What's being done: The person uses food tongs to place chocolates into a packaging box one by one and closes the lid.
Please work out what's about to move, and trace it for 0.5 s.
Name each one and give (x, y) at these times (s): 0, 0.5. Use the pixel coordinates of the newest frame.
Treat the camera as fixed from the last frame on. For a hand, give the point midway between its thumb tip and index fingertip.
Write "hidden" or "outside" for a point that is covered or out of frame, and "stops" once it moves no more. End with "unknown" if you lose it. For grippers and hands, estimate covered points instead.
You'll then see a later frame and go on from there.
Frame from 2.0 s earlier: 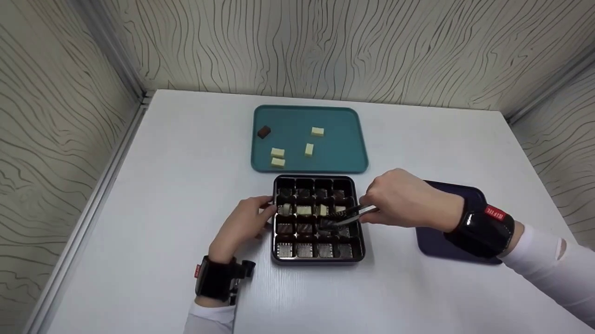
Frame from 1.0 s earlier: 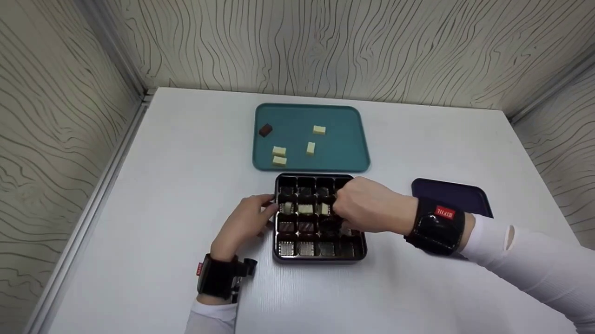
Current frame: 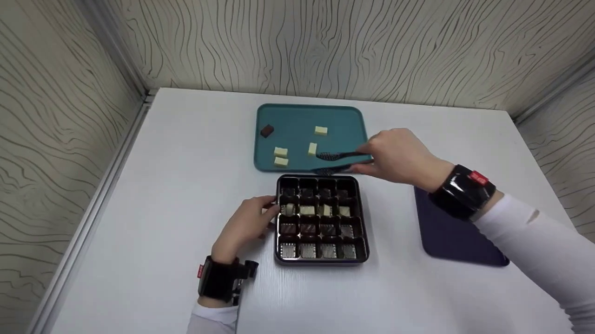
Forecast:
metal food tongs: (350, 161) (300, 122)
right hand: (367, 176) (317, 135)

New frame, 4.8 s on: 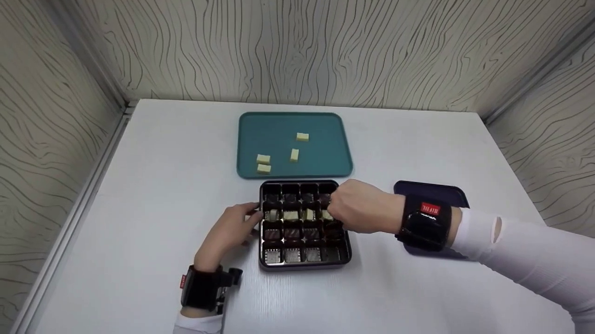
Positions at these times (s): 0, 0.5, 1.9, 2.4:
metal food tongs: (336, 227) (353, 211) (278, 159) (280, 158)
right hand: (358, 224) (376, 220) (296, 168) (301, 169)

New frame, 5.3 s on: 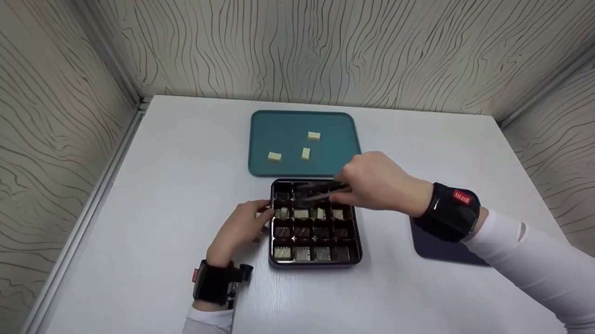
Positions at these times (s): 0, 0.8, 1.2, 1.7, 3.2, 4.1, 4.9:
metal food tongs: (324, 191) (296, 149) (293, 150) (313, 160) (309, 251) (344, 175) (311, 151)
white chocolate piece: (274, 157) (274, 157) (274, 155) (282, 162) (302, 253) stops
right hand: (351, 205) (315, 162) (308, 163) (326, 173) (336, 251) (364, 192) (326, 161)

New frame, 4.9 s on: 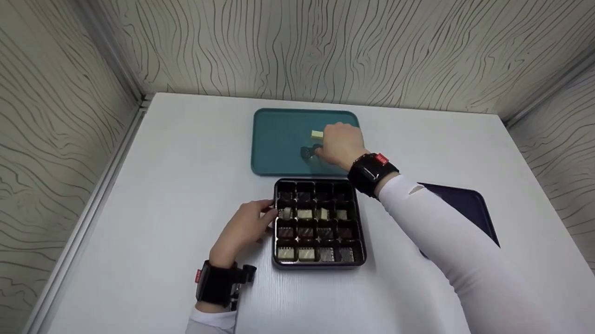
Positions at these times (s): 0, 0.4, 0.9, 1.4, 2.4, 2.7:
metal food tongs: (315, 150) (321, 151) (363, 213) (348, 245) (359, 215) (363, 150)
white chocolate piece: (308, 153) (309, 154) (331, 217) (330, 251) stops
right hand: (330, 160) (339, 162) (385, 226) (378, 255) (380, 223) (379, 164)

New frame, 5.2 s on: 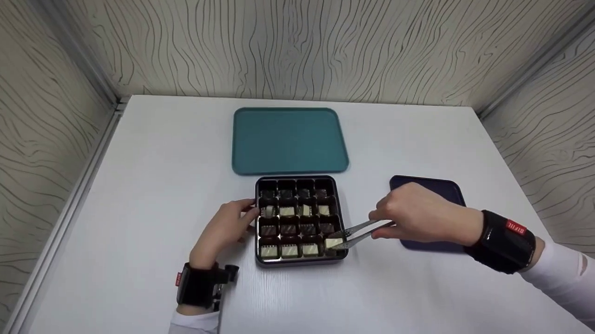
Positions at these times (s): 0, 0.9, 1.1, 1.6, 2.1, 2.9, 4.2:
metal food tongs: (363, 232) (339, 243) (342, 239) (368, 171) (375, 158) (371, 152) (371, 152)
dark blue box lid: (431, 213) (431, 213) (431, 213) (431, 213) (431, 213) (431, 213) (413, 192)
left hand: (266, 214) (266, 214) (266, 214) (266, 214) (265, 214) (265, 213) (271, 188)
right hand: (385, 240) (369, 248) (371, 244) (384, 188) (388, 177) (388, 175) (452, 190)

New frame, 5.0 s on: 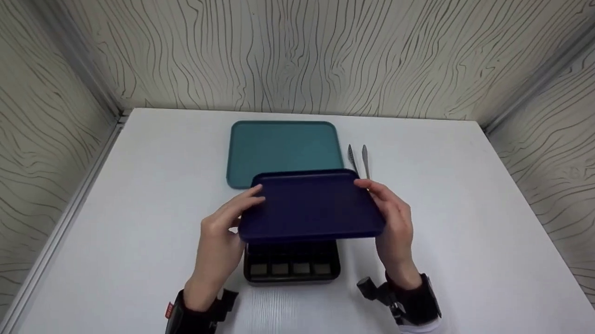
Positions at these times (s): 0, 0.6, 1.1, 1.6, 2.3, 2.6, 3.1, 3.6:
dark blue box lid: (311, 205) (297, 203) (295, 225) (292, 232) stops
left hand: (266, 216) (253, 200) (256, 209) (258, 221) (260, 225) (259, 226) (269, 199) (266, 201)
right hand: (369, 195) (355, 216) (345, 215) (335, 230) (329, 232) (330, 232) (317, 202) (314, 202)

